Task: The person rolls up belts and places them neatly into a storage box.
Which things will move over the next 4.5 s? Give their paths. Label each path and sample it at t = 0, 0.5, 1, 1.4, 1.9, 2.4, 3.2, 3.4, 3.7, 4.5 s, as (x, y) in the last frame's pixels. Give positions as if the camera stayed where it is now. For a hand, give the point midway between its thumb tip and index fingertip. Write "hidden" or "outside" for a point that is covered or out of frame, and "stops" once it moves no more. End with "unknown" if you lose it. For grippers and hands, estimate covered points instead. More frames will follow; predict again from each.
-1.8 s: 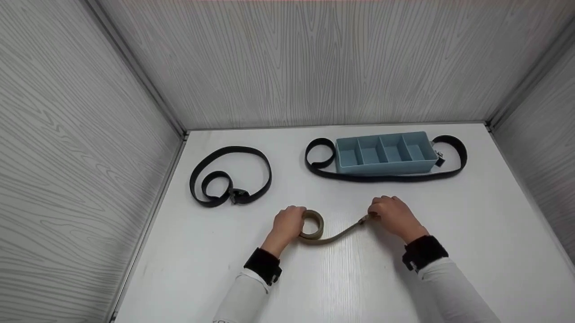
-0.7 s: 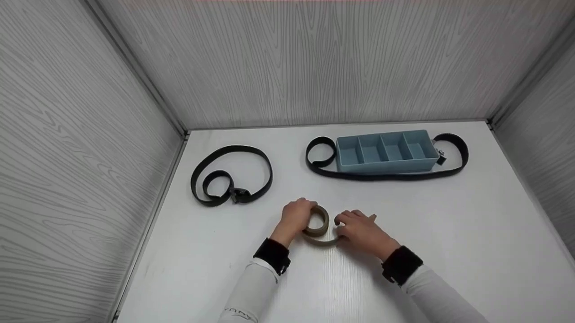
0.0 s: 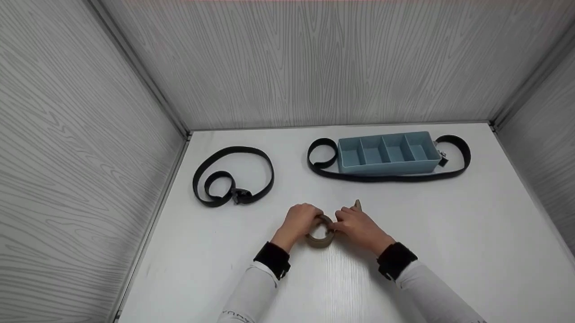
tan belt: (321, 233) (322, 228) (322, 229) (329, 226) (339, 221) (337, 223) (339, 225) (339, 224) (347, 224) (357, 217)
left hand: (318, 216) (308, 215) (312, 215) (319, 209) (329, 217) (326, 217) (330, 217) (332, 216) (340, 206) (345, 173)
right hand: (328, 225) (327, 227) (328, 230) (335, 223) (343, 217) (339, 215) (337, 220) (339, 218) (345, 214) (355, 208)

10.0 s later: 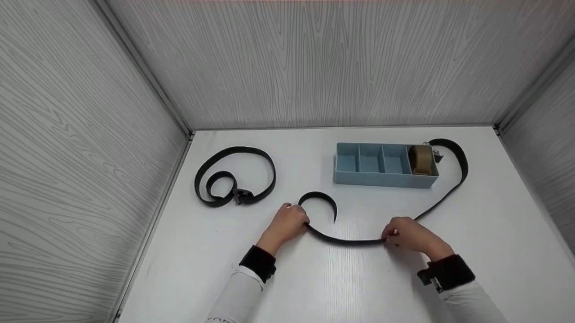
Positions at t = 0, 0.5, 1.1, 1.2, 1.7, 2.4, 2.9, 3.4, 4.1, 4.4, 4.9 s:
black belt with silver buckle: (364, 242) (364, 248) (363, 248) (364, 247) (364, 240) (369, 229) (368, 229) (367, 229) (357, 237) (329, 235) (325, 232)
left hand: (302, 222) (297, 205) (317, 208) (317, 211) (316, 220) (308, 225) (309, 227) (312, 230) stops
right hand: (381, 235) (384, 238) (377, 238) (376, 237) (374, 233) (397, 222) (403, 218) (402, 216) (363, 223) (327, 226) (326, 226)

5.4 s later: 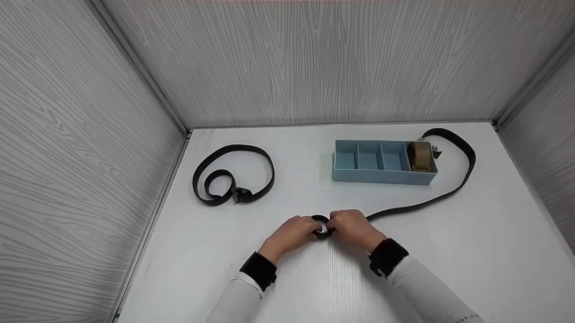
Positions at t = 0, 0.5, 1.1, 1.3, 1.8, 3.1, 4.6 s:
left hand: (313, 232) (315, 233) (314, 229) (318, 226) (317, 218) (314, 220) (309, 217)

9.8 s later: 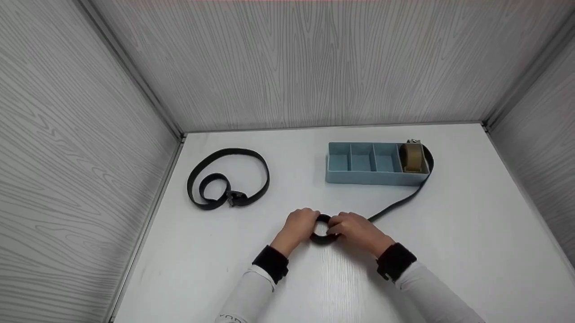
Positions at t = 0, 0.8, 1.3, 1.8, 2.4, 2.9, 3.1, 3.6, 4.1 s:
black belt with silver buckle: (323, 231) (325, 232) (322, 240) (313, 234) (309, 232) (308, 231) (309, 232) (314, 229) (316, 232)
left hand: (310, 217) (308, 221) (306, 219) (299, 212) (300, 212) (302, 214) (304, 216) (300, 217) (308, 218)
right hand: (327, 230) (329, 229) (387, 229) (389, 223) (313, 234) (313, 229) (315, 231) (316, 233) (322, 233)

